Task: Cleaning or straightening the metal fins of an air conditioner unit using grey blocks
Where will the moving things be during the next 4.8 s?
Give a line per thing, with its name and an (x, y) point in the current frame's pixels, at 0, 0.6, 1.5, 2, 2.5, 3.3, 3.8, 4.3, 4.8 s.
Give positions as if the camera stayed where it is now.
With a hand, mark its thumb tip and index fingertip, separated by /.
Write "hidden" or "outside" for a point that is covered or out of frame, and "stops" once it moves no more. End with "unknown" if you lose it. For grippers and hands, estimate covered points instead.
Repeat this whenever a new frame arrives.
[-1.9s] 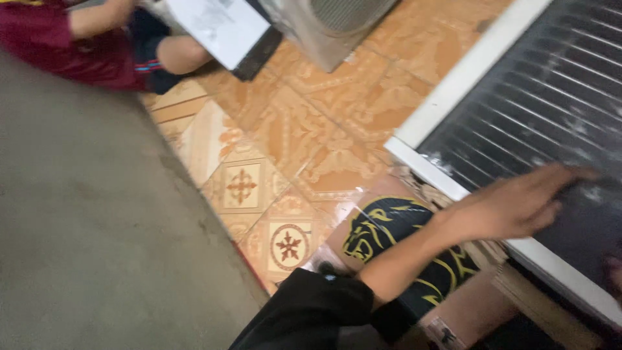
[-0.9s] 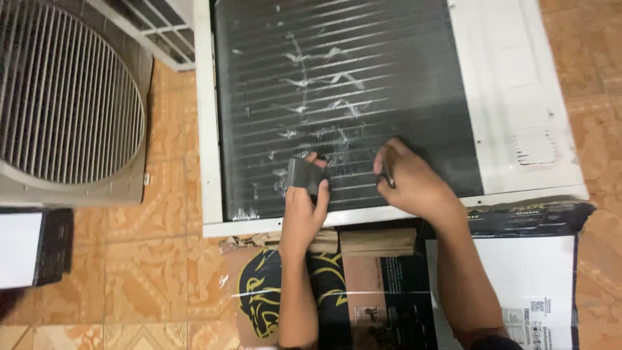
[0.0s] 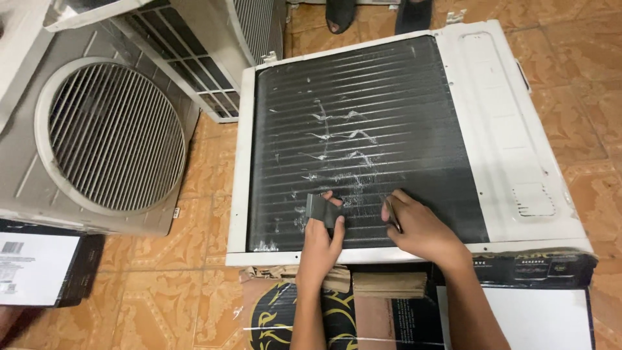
plain grey metal plate: (323, 210) (319, 212) (319, 212) (327, 212) (349, 212) stops
grey metal plate with white tape band: (394, 215) (383, 218) (384, 219) (396, 213) (433, 210) stops
left hand: (339, 218)/(334, 196) (336, 219)/(331, 200) (335, 219)/(328, 196) (346, 221)/(343, 203) (372, 221)/(360, 199) (380, 217)/(369, 197) (377, 215)/(367, 200) stops
right hand: (388, 232)/(387, 215) (377, 233)/(381, 210) (375, 234)/(380, 219) (376, 228)/(378, 214) (405, 210)/(410, 198) (408, 212)/(412, 199) (404, 214)/(411, 199) stops

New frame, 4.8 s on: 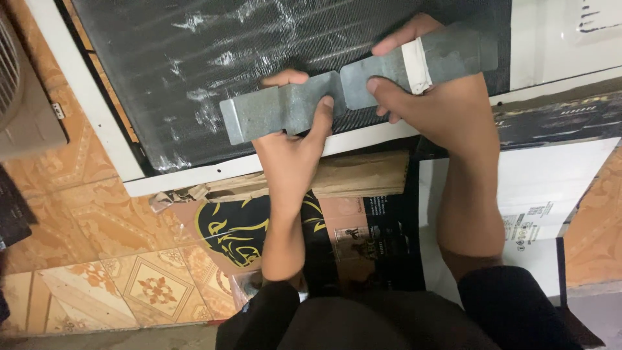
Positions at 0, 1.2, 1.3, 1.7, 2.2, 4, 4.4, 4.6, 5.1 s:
plain grey metal plate: (281, 107) (290, 125) (289, 125) (260, 123) (231, 121) (214, 111) stops
grey metal plate with white tape band: (416, 66) (413, 92) (414, 92) (442, 69) (458, 44) hidden (308, 25) (310, 28) (296, 51)
left hand: (324, 105)/(303, 83) (329, 118)/(313, 102) (328, 120)/(312, 103) (307, 117)/(284, 95) (270, 103)/(239, 86) (255, 97)/(229, 78) stops
right hand: (373, 86)/(384, 53) (375, 115)/(380, 83) (374, 114)/(381, 82) (390, 87)/(409, 50) (407, 46)/(430, 11) unknown

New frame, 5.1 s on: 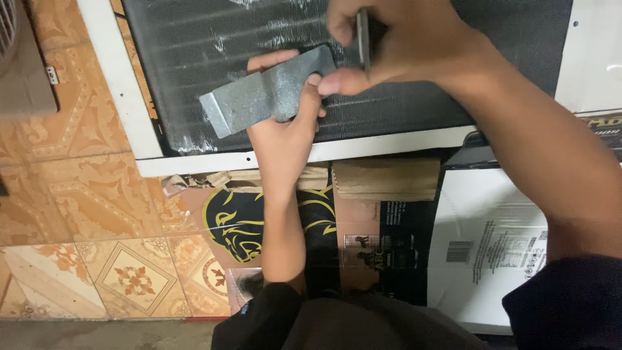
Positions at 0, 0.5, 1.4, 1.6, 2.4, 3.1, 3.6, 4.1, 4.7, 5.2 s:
grey metal plate with white tape band: (363, 39) (366, 29) (358, 49) (353, 65) (356, 37) (367, 20) (359, 51) (361, 53) (364, 25) (360, 48)
right hand: (327, 100)/(351, 46) (323, 75)/(350, 35) (318, 92)/(349, 56) (322, 107)/(351, 63) (320, 81)/(348, 43) (328, 64)/(353, 31) (321, 91)/(350, 53) (325, 107)/(353, 59) (321, 66)/(354, 41) (327, 86)/(354, 59)

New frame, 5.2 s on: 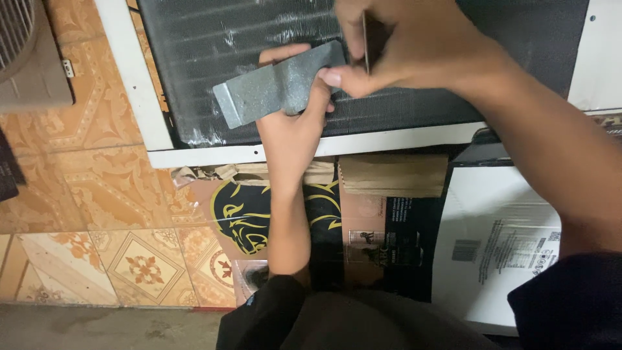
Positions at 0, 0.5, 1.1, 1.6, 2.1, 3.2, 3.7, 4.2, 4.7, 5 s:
plain grey metal plate: (280, 86) (277, 85) (266, 86) (264, 85) (223, 105) (199, 104) (206, 96) stops
grey metal plate with white tape band: (368, 42) (382, 35) (384, 36) (421, 20) (452, 6) (338, 50) (334, 76) (329, 86) stops
left hand: (324, 80)/(303, 51) (323, 75)/(303, 52) (315, 75)/(291, 50) (311, 75)/(287, 49) (263, 81)/(241, 62) (241, 96)/(221, 95) (249, 94)/(232, 94) (251, 95)/(238, 102) (255, 94)/(230, 101) (253, 98)/(223, 74)

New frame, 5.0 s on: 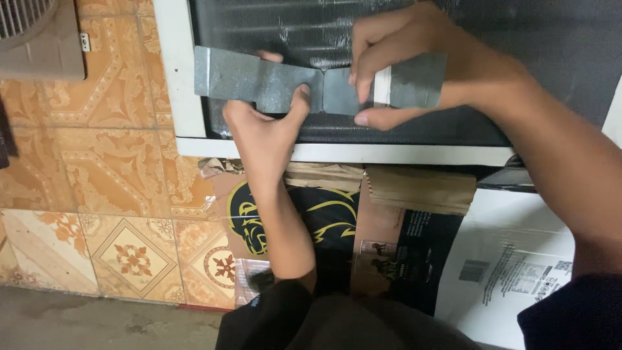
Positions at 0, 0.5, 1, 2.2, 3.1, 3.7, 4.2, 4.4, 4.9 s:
plain grey metal plate: (259, 82) (260, 82) (259, 84) (259, 93) (261, 106) (262, 116) (226, 96) (235, 86) (236, 87)
grey metal plate with white tape band: (383, 87) (383, 87) (383, 89) (382, 101) (377, 120) (373, 125) (395, 57) (377, 66) (373, 81)
left hand: (303, 93)/(279, 63) (301, 93)/(288, 67) (303, 98)/(288, 73) (304, 102)/(289, 83) (300, 113)/(288, 93) (300, 123)/(288, 107) (273, 81)/(250, 64) (280, 73)/(262, 59) (280, 76)/(264, 61)
right hand: (368, 126)/(371, 99) (369, 123)/(361, 104) (368, 121)/(353, 109) (366, 139)/(351, 127) (371, 155)/(347, 148) (367, 165)/(341, 154) (361, 108)/(354, 79) (351, 113)/(347, 77) (356, 127)/(346, 100)

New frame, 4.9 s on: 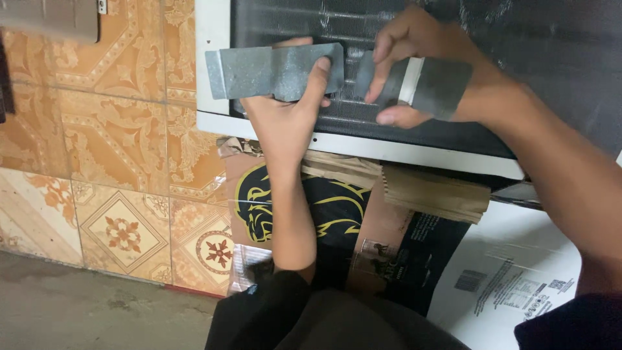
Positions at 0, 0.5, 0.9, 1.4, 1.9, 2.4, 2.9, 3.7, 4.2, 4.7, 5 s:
plain grey metal plate: (274, 71) (284, 69) (292, 69) (290, 67) (268, 69) (270, 67) (279, 67) (284, 68) (285, 68) (286, 67) (270, 63)
grey metal plate with white tape band: (412, 82) (414, 80) (411, 81) (407, 90) (419, 77) (450, 44) (429, 62) (419, 68) (418, 69) (411, 75) (472, 13)
left hand: (322, 64)/(307, 47) (327, 69)/(315, 48) (331, 73)/(320, 55) (331, 70)/(318, 51) (320, 62)/(303, 43) (321, 60)/(304, 42) (329, 63)/(312, 44) (331, 66)/(317, 47) (332, 66)/(318, 48) (332, 64)/(316, 45) (321, 57)/(304, 39)
right hand: (387, 127)/(381, 98) (384, 122)/(384, 73) (382, 126)/(382, 96) (380, 131)/(380, 97) (385, 115)/(387, 76) (409, 84)/(405, 67) (392, 98)/(386, 54) (386, 106)/(383, 65) (385, 110)/(391, 91) (380, 114)/(383, 75) (501, 21)/(441, 29)

